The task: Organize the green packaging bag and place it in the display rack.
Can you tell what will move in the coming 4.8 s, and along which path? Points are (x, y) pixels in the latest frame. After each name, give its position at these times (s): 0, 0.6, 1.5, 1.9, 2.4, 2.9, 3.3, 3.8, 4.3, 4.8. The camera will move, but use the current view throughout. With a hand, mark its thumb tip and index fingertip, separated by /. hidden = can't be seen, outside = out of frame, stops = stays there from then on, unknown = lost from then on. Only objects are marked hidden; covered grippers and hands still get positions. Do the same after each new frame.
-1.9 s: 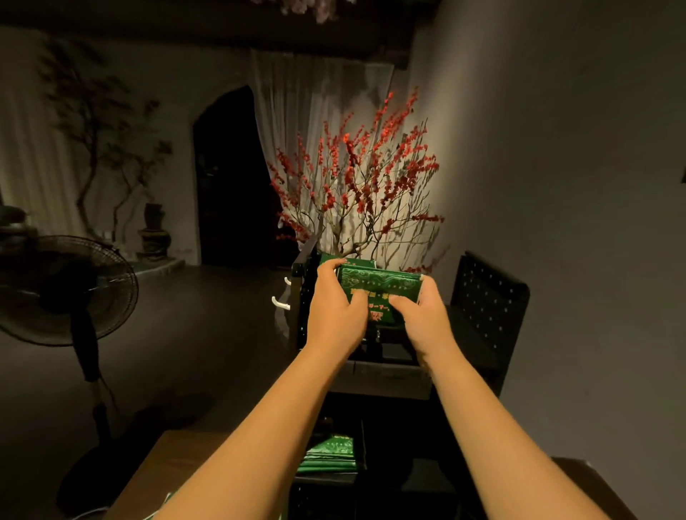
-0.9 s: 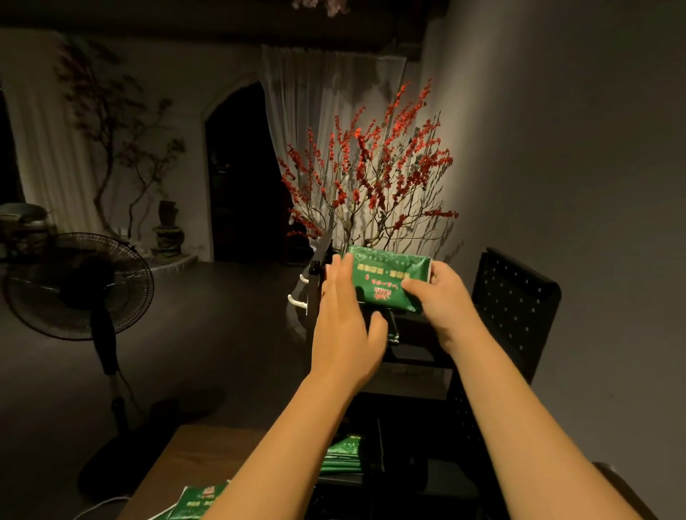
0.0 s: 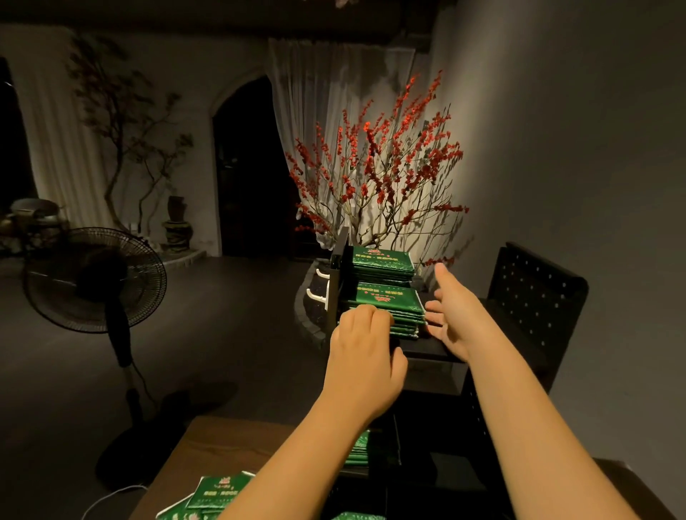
stack of green packets: hidden hidden hidden outside outside outside outside outside (386, 460) (444, 363)
left hand: (402, 346)/(390, 325) (405, 334)/(400, 311) outside outside outside outside outside outside (343, 447)/(346, 429) (424, 377)/(420, 337)
right hand: (431, 265)/(427, 286) (431, 282)/(430, 276) outside outside outside outside outside outside (410, 463)/(416, 430) (467, 369)/(472, 334)

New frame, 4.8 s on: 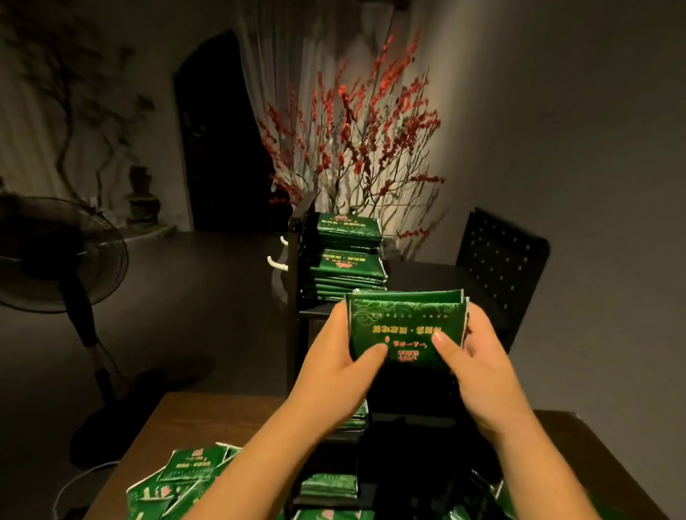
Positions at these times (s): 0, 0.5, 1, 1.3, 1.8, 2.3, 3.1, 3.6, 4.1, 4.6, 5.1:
stack of green packets: (407, 327) (376, 224) (368, 239) (384, 244) (350, 256) (351, 248) stops
left hand: (386, 342)/(382, 302) (366, 228)/(337, 192) (355, 236)/(324, 191) (376, 261)/(351, 192) (379, 298)/(374, 292) (378, 276)/(367, 267) (315, 356)/(318, 366) (287, 500)/(292, 499) outside outside outside
right hand: (429, 332)/(435, 298) (394, 226)/(405, 202) (389, 240)/(403, 216) (401, 237)/(401, 231) (370, 252)/(370, 253) (381, 219)/(355, 238) (320, 358)/(315, 354) (314, 499)/(310, 497) outside/(336, 508) outside outside

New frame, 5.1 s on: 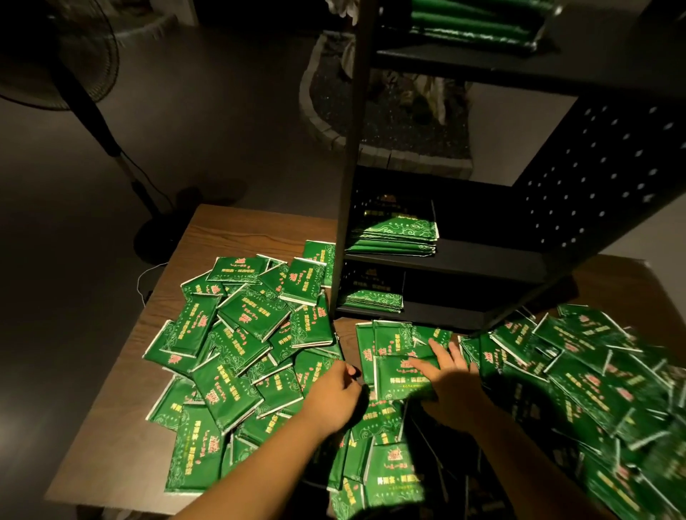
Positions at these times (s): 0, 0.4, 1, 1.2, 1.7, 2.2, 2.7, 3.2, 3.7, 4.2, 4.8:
stack of green packets: (405, 377) (413, 372) (416, 337) (419, 319) (470, 231) outside outside outside outside stops
left hand: (357, 378)/(356, 373) (391, 398)/(385, 372) (389, 325)/(398, 310) (401, 301)/(403, 284) (437, 202)/(449, 182) outside outside outside outside (450, 25)/(453, 73) (327, 300)/(333, 308)
right hand: (423, 395)/(409, 354) (416, 368)/(438, 330) (426, 321)/(433, 307) (434, 297)/(434, 286) (506, 222)/(511, 199) outside outside outside outside (472, 25)/(462, 41) (338, 299)/(330, 303)

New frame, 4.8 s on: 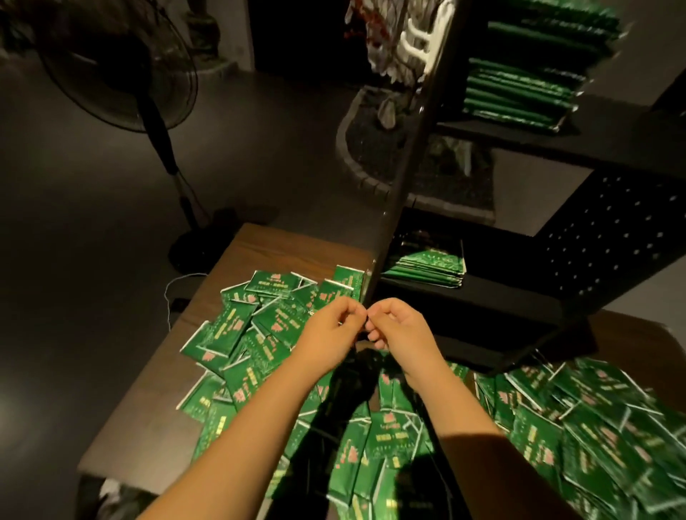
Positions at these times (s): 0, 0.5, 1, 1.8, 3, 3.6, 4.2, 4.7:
stack of green packets: hidden (336, 396) (343, 398) (383, 379) (380, 382) (372, 320) (457, 259) (515, 219)
left hand: (362, 314)/(367, 322) (308, 456)/(313, 401) (331, 446)/(327, 404) (353, 390)/(349, 394) (370, 356)/(380, 367) (357, 306)/(372, 306) (404, 211)/(422, 203) (430, 172)/(504, 175)
right hand: (371, 315)/(364, 317) (351, 393)/(366, 381) (347, 391)/(373, 375) (401, 372)/(401, 368) (389, 362)/(405, 343) (381, 333)/(392, 318) (472, 257)/(487, 236) (545, 228)/(648, 162)

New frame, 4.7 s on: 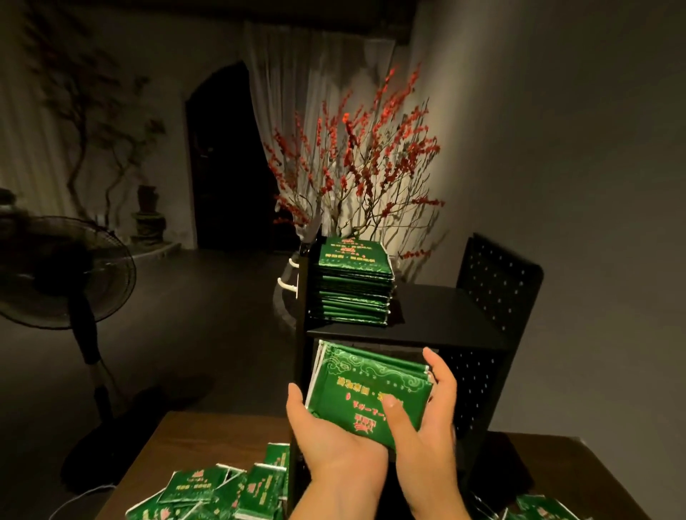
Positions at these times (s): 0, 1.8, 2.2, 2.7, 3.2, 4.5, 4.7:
stack of green packets: (369, 393) (416, 284) (419, 286) (419, 292) stops
left hand: (302, 371)/(355, 362) (439, 311)/(419, 297) (439, 312)/(423, 298) (447, 295)/(453, 295) (343, 422)/(347, 424) outside outside
right hand: (386, 399)/(420, 352) (441, 276)/(439, 282) (450, 279)/(447, 285) (458, 286)/(452, 275) (344, 428)/(334, 409) outside outside

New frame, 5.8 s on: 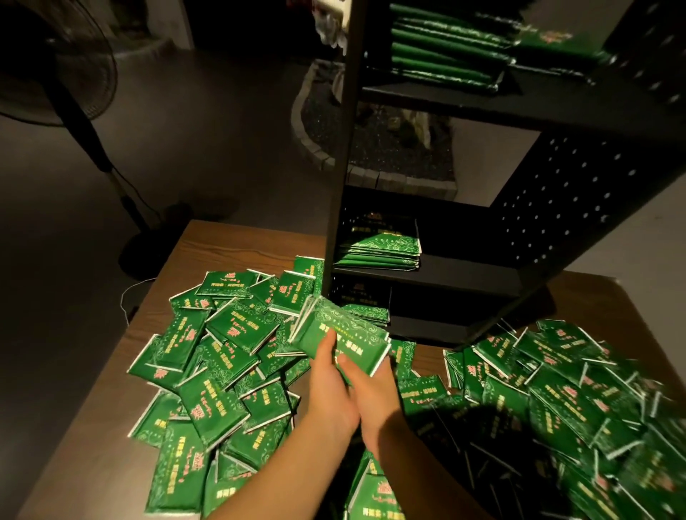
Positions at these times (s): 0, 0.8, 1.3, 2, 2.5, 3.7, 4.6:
stack of green packets: (342, 336) (389, 282) (432, 235) outside (550, 16) (565, 7) outside
left hand: (339, 332)/(354, 340) (314, 254)/(342, 250) (363, 207)/(412, 193) (569, 57)/(619, 71) (583, 79)/(567, 78) (575, 71)/(561, 44) (445, 225)/(462, 235)
right hand: (338, 359)/(351, 338) (397, 300)/(411, 272) (458, 250)/(488, 216) outside outside/(591, 8) outside/(612, 15) (456, 232)/(444, 212)

